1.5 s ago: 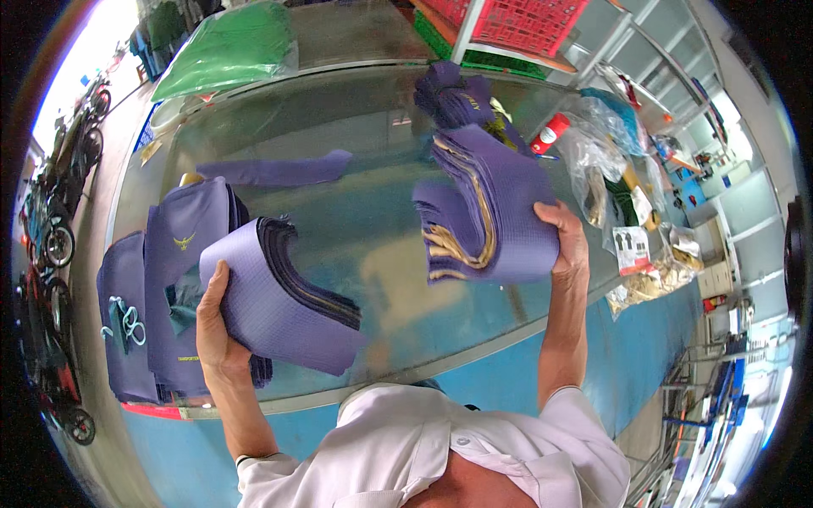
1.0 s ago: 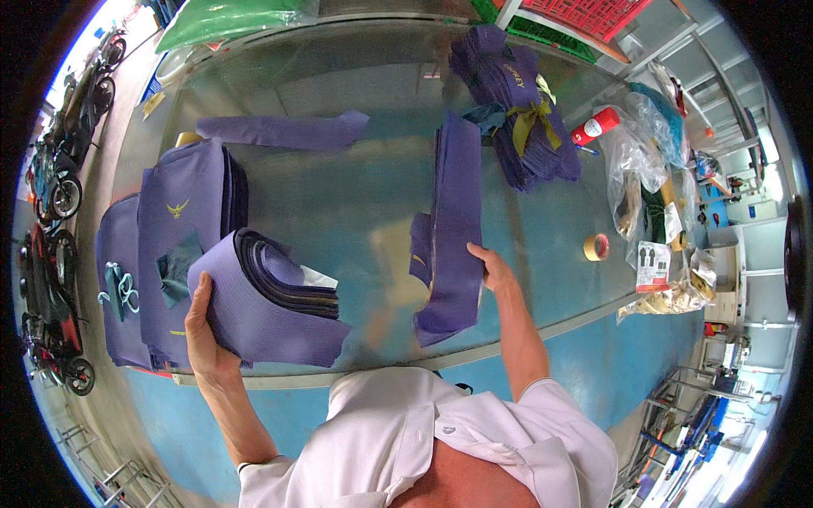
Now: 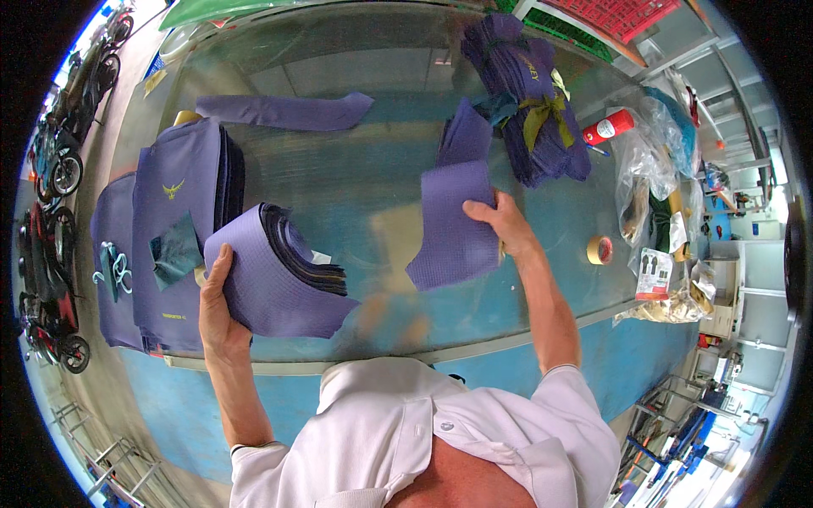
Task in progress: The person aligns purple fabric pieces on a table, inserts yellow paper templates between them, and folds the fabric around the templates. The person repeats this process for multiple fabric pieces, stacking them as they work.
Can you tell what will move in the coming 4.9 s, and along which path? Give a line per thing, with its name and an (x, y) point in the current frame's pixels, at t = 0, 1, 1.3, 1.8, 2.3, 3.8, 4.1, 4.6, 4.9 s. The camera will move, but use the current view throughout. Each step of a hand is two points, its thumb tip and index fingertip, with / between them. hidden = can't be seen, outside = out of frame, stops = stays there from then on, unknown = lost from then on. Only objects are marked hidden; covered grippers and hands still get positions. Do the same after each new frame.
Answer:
stack of purple fabric strips: (457, 210) (464, 236) stops
stack of purple fabric strips: (269, 276) (285, 290) (324, 283) (345, 223) (360, 243) stops
white paper slip: (321, 258) (345, 268) (336, 272) (324, 279) (314, 284) (314, 284) (314, 284) (322, 282) (300, 286)
left hand: (224, 249)/(238, 242) (219, 256)/(240, 244) (277, 190)/(291, 188) (326, 218)/(336, 223) (351, 286)/(347, 274) (359, 319)/(364, 318) (332, 293)/(321, 273) (324, 292)/(317, 275) (298, 292)/(297, 282)
right hand: (467, 205)/(463, 194) (327, 367)/(331, 266) (325, 336)/(350, 280) (339, 302)/(351, 275) (363, 314)/(369, 307) (371, 340)/(388, 313) stops

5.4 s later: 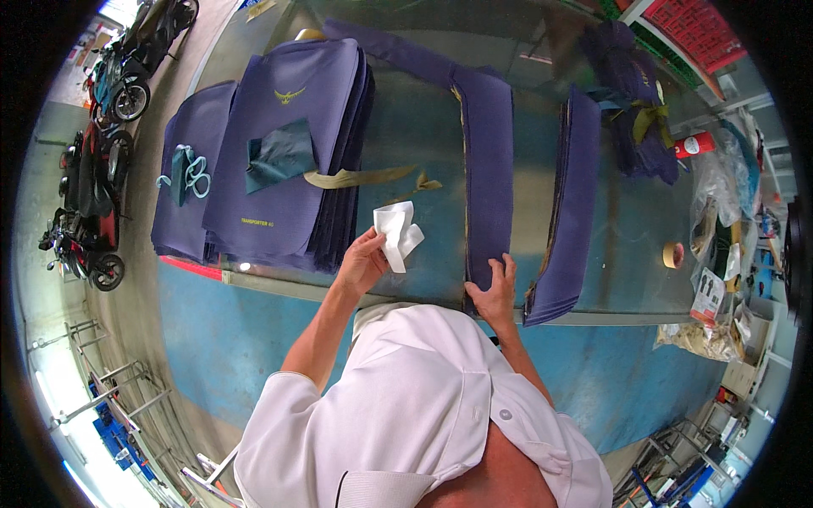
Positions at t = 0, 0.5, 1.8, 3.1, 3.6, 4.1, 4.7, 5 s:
white paper slip: (398, 234) (433, 199) (631, 246) stops
left hand: (382, 231)/(389, 223) (428, 193)/(438, 182) (474, 261)/(474, 267) (470, 265)/(473, 262) (471, 266)/(474, 263) (472, 273)/(474, 261) (478, 272)/(480, 260) (478, 268)/(479, 263)

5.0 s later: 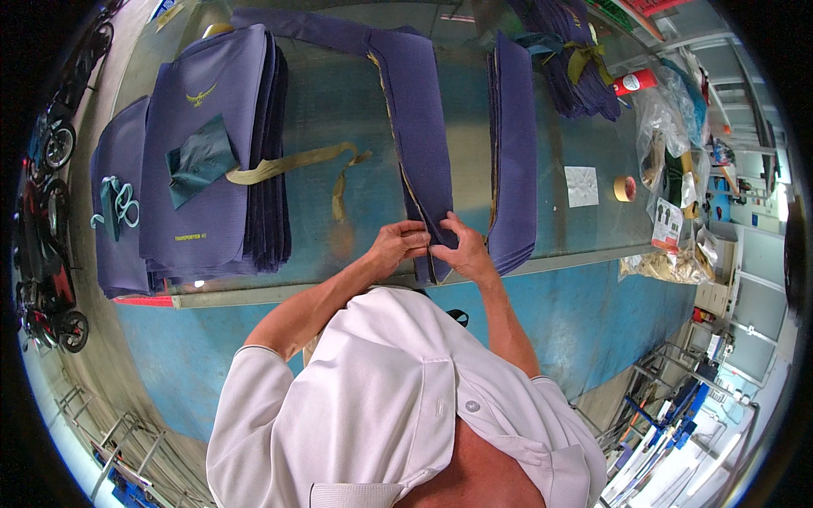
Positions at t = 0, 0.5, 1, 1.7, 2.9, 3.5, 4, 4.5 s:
thin batch of purple fabric strips: hidden hidden hidden (422, 137) (401, 147) (348, 162) (344, 151) (344, 151)
yellow paper template: hidden hidden hidden (419, 137) (419, 137) (419, 137) (419, 137) (417, 158)
left hand: (424, 233)/(425, 227) (421, 227)/(425, 227) (424, 227)/(427, 227) (424, 218)/(415, 219) (372, 79)/(370, 78) (327, 102)/(318, 97) (403, 172)/(390, 178) (395, 170)/(388, 177)
right hand: (434, 250)/(444, 223) (435, 246)/(445, 224) (434, 241)/(445, 224) (441, 233)/(444, 230) (434, 266)/(442, 258) (367, 267)/(378, 266) (432, 245)/(450, 232) (432, 233)/(448, 220)

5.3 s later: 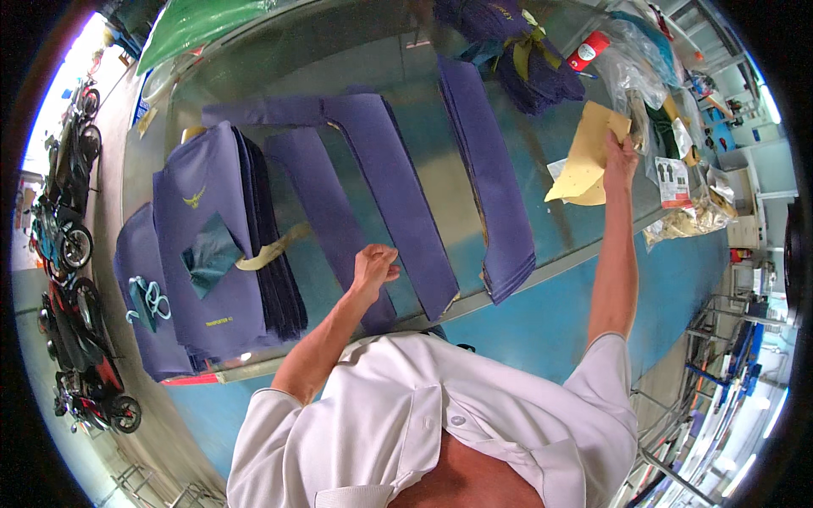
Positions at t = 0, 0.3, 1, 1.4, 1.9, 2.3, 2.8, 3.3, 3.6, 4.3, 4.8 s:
yellow paper template: (589, 152) (550, 166) (554, 173) stops
yellow paper template: hidden hidden hidden hidden hidden hidden hidden (423, 287) (384, 184) stops
left hand: (394, 250)/(392, 251) (403, 259)/(400, 261) (409, 257)/(411, 255) (420, 272)/(420, 270) (434, 266)/(438, 271) (431, 272)/(431, 274) (435, 272)/(434, 275) (431, 279)/(429, 276) (429, 269)/(423, 270) (435, 247)/(434, 258) (403, 166)/(408, 174)
right hand: (600, 129)/(601, 127) (555, 156)/(572, 150) (435, 286)/(440, 266) (446, 277)/(449, 267) (447, 274)/(447, 263) (446, 273)/(448, 263) (443, 283)/(449, 269) (446, 280)/(451, 271) (444, 281)/(449, 274) (456, 287)/(456, 274) (453, 291)/(451, 270)

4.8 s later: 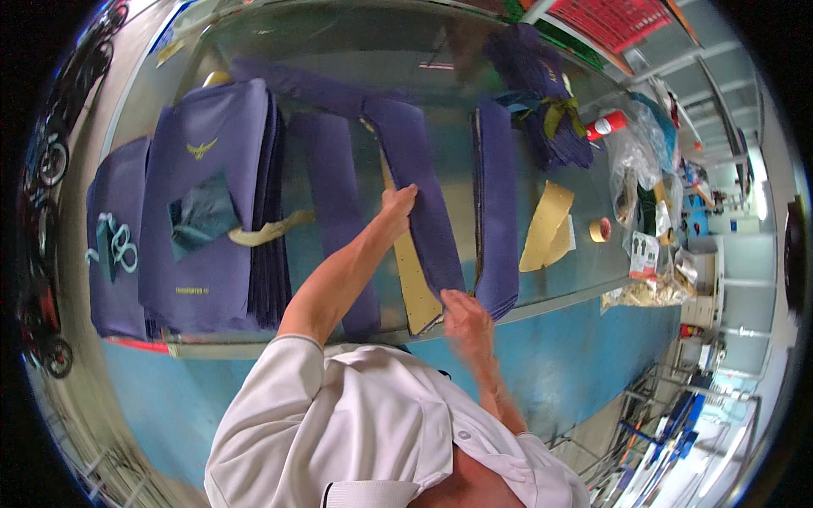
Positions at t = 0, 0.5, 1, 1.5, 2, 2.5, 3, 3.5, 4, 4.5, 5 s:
batch of purple fabric strips: (426, 203) (417, 219) (404, 206) (384, 193) (363, 188) (366, 206) (370, 222) (366, 230) (356, 192) (340, 211) (337, 215)
left hand: (416, 185)/(417, 193) (388, 189)/(402, 191) (364, 148)/(378, 157) (360, 150)/(367, 151) (357, 164)/(363, 163) (347, 187)/(337, 176) (346, 200)/(331, 190) (337, 195)/(337, 196) (323, 107)/(321, 94) (301, 143)/(297, 128) (307, 152)/(298, 141)
right hand: (445, 314)/(447, 294) (400, 321)/(424, 293) (426, 334)/(429, 303) (433, 334)/(433, 303) (429, 329)/(433, 312) (431, 337)/(427, 319) (427, 345)/(423, 326) (422, 343)/(419, 323) (394, 308)/(396, 295) (362, 320)/(364, 305) (361, 322)/(362, 308)

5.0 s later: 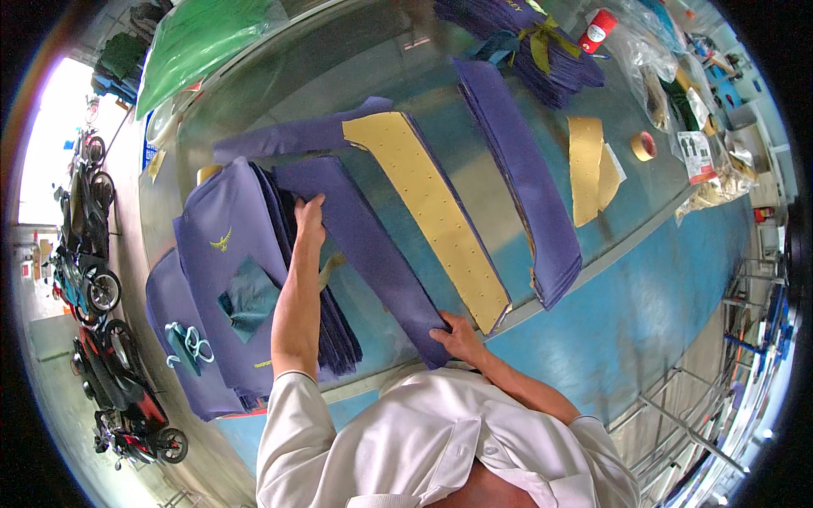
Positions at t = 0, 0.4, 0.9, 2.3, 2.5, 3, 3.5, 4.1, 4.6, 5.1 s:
batch of purple fabric strips: (366, 251) (384, 254) stops
yellow paper template: (432, 213) (432, 213) (432, 213) (447, 220) (448, 220) (572, 134) (585, 158) (575, 155) (584, 166) (584, 166)
left hand: (323, 194)/(311, 186) (382, 230)/(369, 216) (455, 273)/(442, 266) (457, 274)/(444, 268) (457, 274)/(443, 268) (452, 275)/(445, 273) (450, 276)/(442, 276) (451, 280)/(442, 278) (451, 279)/(442, 277) (446, 283)/(444, 284)
right hand: (434, 335)/(432, 319) (464, 306)/(473, 287) (484, 270)/(494, 261) (494, 263)/(494, 262) (498, 261)/(498, 260) (620, 188)/(617, 182) (623, 205)/(620, 208) (597, 177)/(604, 174) (480, 285)/(494, 262) (468, 293)/(482, 272)

